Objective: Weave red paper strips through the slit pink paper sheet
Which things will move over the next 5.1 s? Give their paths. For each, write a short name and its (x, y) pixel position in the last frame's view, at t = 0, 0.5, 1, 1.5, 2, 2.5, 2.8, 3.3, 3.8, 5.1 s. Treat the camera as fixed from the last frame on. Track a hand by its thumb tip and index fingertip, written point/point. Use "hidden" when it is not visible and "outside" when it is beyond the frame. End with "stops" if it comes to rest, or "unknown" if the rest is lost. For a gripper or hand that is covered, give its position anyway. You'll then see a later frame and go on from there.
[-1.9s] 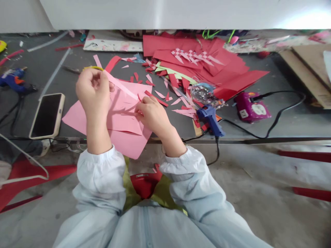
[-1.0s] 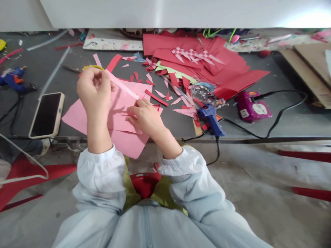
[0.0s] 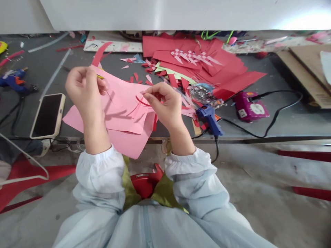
folded red strip with pink strip attached: (98, 61) (135, 73) (142, 77) (149, 86) (150, 93) (150, 95) (151, 97) (150, 98) (149, 97) (153, 96)
folded pink paper strip: (145, 94) (165, 90) (168, 84) (179, 89) (175, 90) (174, 91) (171, 92) (176, 93) (176, 93) (162, 95)
left hand: (91, 72)/(94, 76) (128, 77)/(125, 85) (129, 83)/(128, 89) (133, 88)/(134, 90) (132, 93)/(135, 95) (134, 95)/(138, 97) (136, 96)/(139, 98) (134, 95)/(135, 97) (132, 95)/(135, 97) (142, 96)/(144, 99)
right hand: (145, 94)/(145, 98) (167, 80)/(166, 87) (173, 78)/(172, 79) (181, 77)/(182, 77) (179, 81)/(179, 83) (173, 84)/(176, 83) (169, 87)/(171, 87) (179, 87)/(178, 87) (181, 86)/(180, 86) (162, 86)/(163, 87)

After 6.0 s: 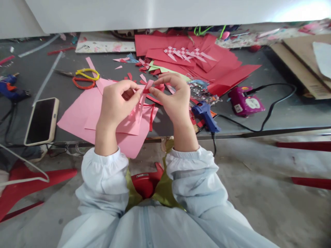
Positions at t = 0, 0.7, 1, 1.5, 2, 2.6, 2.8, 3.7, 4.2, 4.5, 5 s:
folded red strip with pink strip attached: (145, 90) (146, 90) (147, 91) (145, 81) (145, 79) (146, 81) (146, 82) (145, 82) (144, 79) stops
folded pink paper strip: (145, 95) (144, 98) (145, 103) (143, 97) (139, 101) (138, 100) (138, 101) (136, 104) (136, 100) stops
left hand: (139, 92)/(142, 93) (141, 94)/(145, 94) (142, 93)/(144, 94) (134, 80)/(132, 88) (135, 76)/(132, 88) (134, 81)/(132, 89) (134, 81)/(133, 89) (133, 81)/(133, 87) (132, 81)/(131, 85) (131, 82)/(131, 85) (135, 78)/(129, 85)
right hand: (150, 90)/(154, 85) (149, 90)/(148, 89) (148, 91)/(147, 90) (157, 83)/(159, 80) (139, 91)/(139, 87) (138, 91)/(140, 99) (139, 91)/(140, 100) (137, 92)/(138, 101) (134, 94)/(141, 106) (135, 97)/(142, 108) (133, 96)/(142, 109)

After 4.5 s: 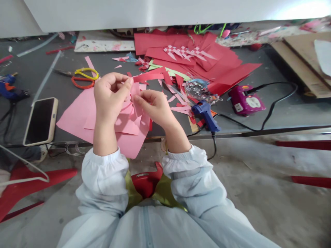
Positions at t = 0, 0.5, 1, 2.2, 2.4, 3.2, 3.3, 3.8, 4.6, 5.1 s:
folded red strip with pink strip attached: (143, 78) (142, 77) (142, 80) (142, 82) (144, 83) (147, 85) (145, 83) (120, 76) (117, 76) (110, 74)
folded pink paper strip: (136, 100) (135, 100) (135, 100) (132, 100) (136, 103) (142, 105) (140, 105) (123, 99) (121, 98) (115, 95)
left hand: (131, 81)/(131, 84) (134, 77)/(129, 84) (130, 83)/(131, 87) (130, 83)/(129, 89) (133, 85)/(133, 89) (140, 88)/(137, 94) (136, 88)/(133, 93) (112, 86)/(114, 89) (110, 86)/(111, 91) (104, 85)/(105, 90)
right hand: (134, 96)/(142, 107) (133, 96)/(141, 108) (132, 98)/(143, 109) (147, 83)/(148, 86) (150, 80)/(151, 84) (157, 77)/(163, 80) (160, 76)/(168, 79) (158, 82)/(162, 83) (135, 106)/(136, 109) (137, 109)/(126, 99)

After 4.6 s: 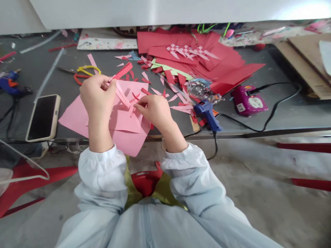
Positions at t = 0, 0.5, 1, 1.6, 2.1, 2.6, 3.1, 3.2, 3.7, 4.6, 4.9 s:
folded red strip with pink strip attached: (120, 74) (113, 72) (106, 70) (109, 70) (118, 72) (135, 76) (137, 83) (138, 85) (141, 86) (142, 89) (142, 90)
folded pink paper strip: (123, 96) (117, 93) (110, 90) (112, 91) (120, 91) (129, 96) (127, 99) (128, 100) (129, 100) hidden hidden
folded pink paper strip: (132, 110) (133, 109) (135, 108) (158, 83) (168, 71) (170, 71) (178, 68) (179, 69) (173, 72) (165, 75) (163, 80)
left hand: (112, 83)/(113, 88) (106, 82)/(107, 87) (100, 81)/(100, 89) (103, 81)/(103, 89) (110, 83)/(112, 86) (120, 84)/(122, 87) (124, 89)/(126, 87) (126, 90)/(128, 90) (128, 89)/(131, 91) (133, 92)/(134, 97) (132, 91)/(132, 100)
right hand: (137, 104)/(138, 107) (138, 107)/(128, 97) (136, 106)/(136, 108) (159, 85)/(160, 79) (163, 81)/(163, 73) (166, 76)/(167, 79) (173, 79)/(171, 78) (172, 80)/(170, 79) (166, 81)/(166, 89) (159, 79)/(161, 89) (156, 85)/(163, 94)

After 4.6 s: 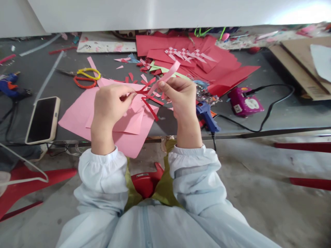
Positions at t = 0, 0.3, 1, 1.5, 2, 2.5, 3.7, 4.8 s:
folded red strip with pink strip attached: (141, 91) (142, 92) (142, 93) (143, 92) (142, 91) (143, 92) (127, 99) (128, 100)
folded pink paper strip: (164, 78) (162, 82) (147, 104) (147, 105) (147, 102) (144, 102) (131, 110) (129, 109)
folded red paper strip: (151, 109) (151, 109) (151, 109) (151, 109) (151, 109) (151, 109) (151, 109) (138, 103)
left hand: (132, 94)/(134, 99) (131, 94)/(132, 102) (134, 95)/(134, 102) (135, 94)/(134, 101) (134, 94)/(134, 97) (139, 96)/(139, 98) (118, 103)/(116, 107) (115, 117)/(115, 112)
right hand: (158, 82)/(160, 91) (155, 87)/(162, 96) (148, 93)/(149, 91) (151, 95)/(149, 95) (149, 92)/(150, 93) (147, 91)/(147, 91) (161, 87)/(157, 87) (146, 106)/(142, 107)

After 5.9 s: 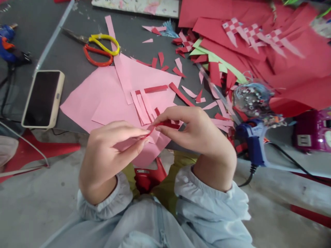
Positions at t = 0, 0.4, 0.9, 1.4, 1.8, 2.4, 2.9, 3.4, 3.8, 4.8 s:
folded red paper strip: (155, 128) (150, 127) (153, 125) (165, 112) (183, 84) (164, 110) (150, 119) (147, 120) (149, 120) (147, 124)
left hand: (147, 139)/(153, 139) (137, 129)/(137, 131) (148, 125)/(146, 130) (128, 126)/(141, 125) (131, 127)/(146, 126) (136, 125)/(149, 116) (130, 127)/(143, 128) (143, 123)/(145, 119) (143, 123)/(143, 123) (142, 127)/(141, 130)
right hand: (161, 128)/(153, 129) (158, 128)/(159, 132) (156, 125)/(154, 124) (173, 113)/(165, 115) (206, 90)/(197, 85) (171, 109)/(164, 111) (157, 116)/(155, 117) (154, 113)/(153, 114) (152, 114)/(154, 109) (152, 117)/(153, 113)

